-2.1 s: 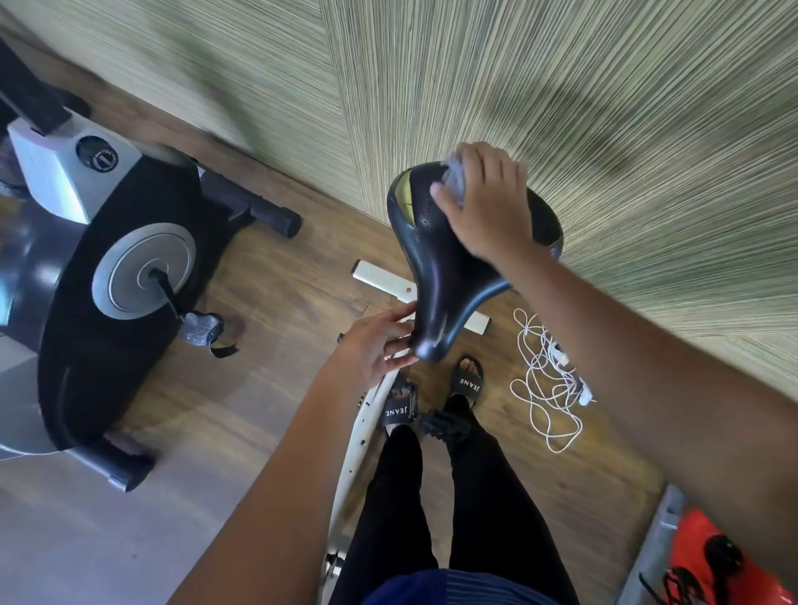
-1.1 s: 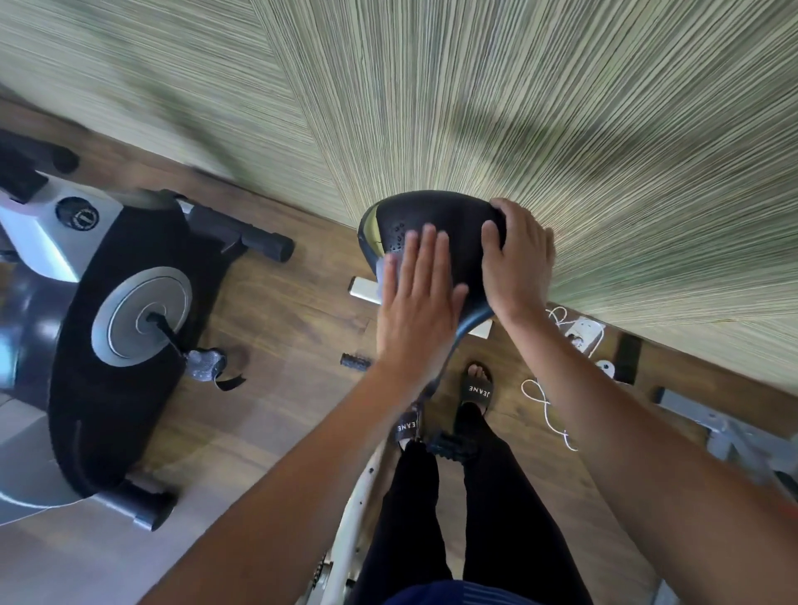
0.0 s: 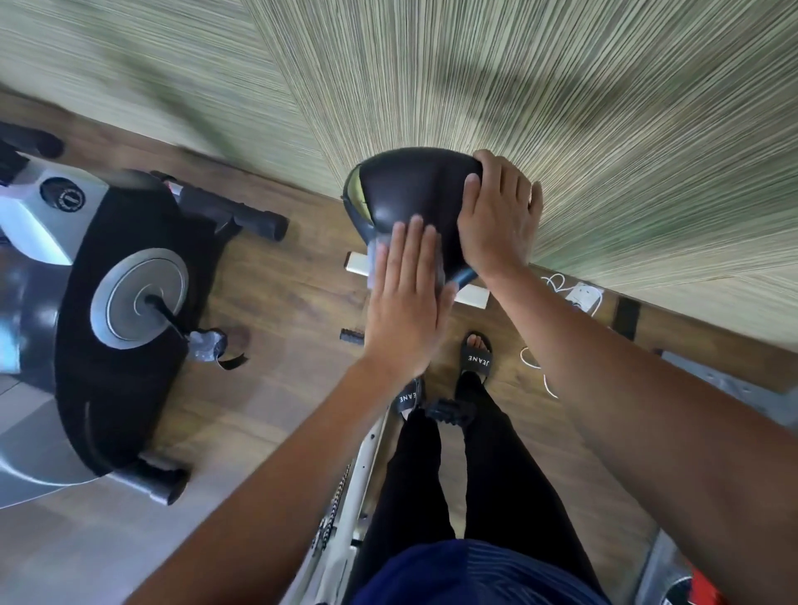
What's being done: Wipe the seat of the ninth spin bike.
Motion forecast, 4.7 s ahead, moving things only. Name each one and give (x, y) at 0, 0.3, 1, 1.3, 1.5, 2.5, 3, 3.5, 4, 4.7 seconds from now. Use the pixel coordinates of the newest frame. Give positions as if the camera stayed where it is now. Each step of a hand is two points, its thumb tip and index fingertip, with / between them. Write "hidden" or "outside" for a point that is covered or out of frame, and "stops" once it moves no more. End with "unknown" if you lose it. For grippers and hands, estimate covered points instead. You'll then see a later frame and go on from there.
gray cleaning rag: (378, 256) (420, 326) (350, 173) (373, 153) (367, 154) (378, 217) (391, 263) (406, 311) (363, 294) hidden
left hand: (444, 288)/(418, 244) (430, 340)/(402, 301) (343, 166)/(344, 155) (387, 141)/(391, 162) (363, 141)/(378, 157) (443, 238)/(425, 198) (454, 142)/(432, 144) (429, 365)/(448, 308) (337, 256)/(365, 251) unknown
right hand: (478, 179)/(482, 159) (479, 180)/(483, 158) (481, 181)/(484, 160) (482, 179)/(485, 160) (483, 178)/(486, 160) (478, 177)/(479, 159) (498, 183)/(501, 180) (493, 195)/(499, 183) (367, 272)/(357, 243) unknown

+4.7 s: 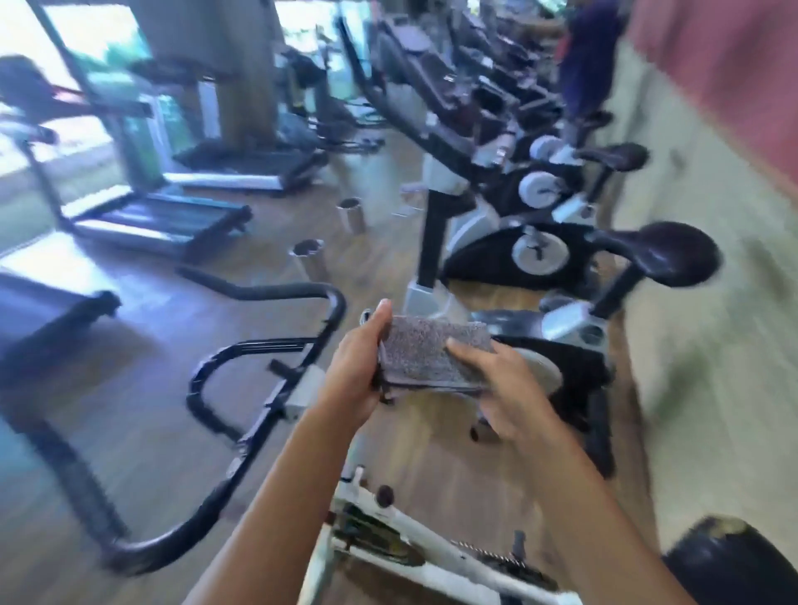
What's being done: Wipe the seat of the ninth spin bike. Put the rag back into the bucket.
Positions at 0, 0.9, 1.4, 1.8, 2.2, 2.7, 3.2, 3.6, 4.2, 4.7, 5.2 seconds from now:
gray cleaning rag: (430, 353) outside outside outside outside (78, 181) (153, 152) (207, 146) (274, 203) (290, 247) (297, 252)
left hand: (391, 304)/(419, 329) outside outside outside outside (78, 162)/(84, 162) (147, 148)/(154, 145) (204, 144)/(204, 143) (265, 202)/(268, 201) (280, 247)/(284, 247) (288, 249)/(293, 249)
right hand: (444, 347)/(437, 340) outside outside outside outside (62, 154)/(83, 167) (154, 144)/(155, 144) (213, 142)/(213, 140) (283, 205)/(280, 204) (298, 247)/(296, 247) (305, 251)/(306, 250)

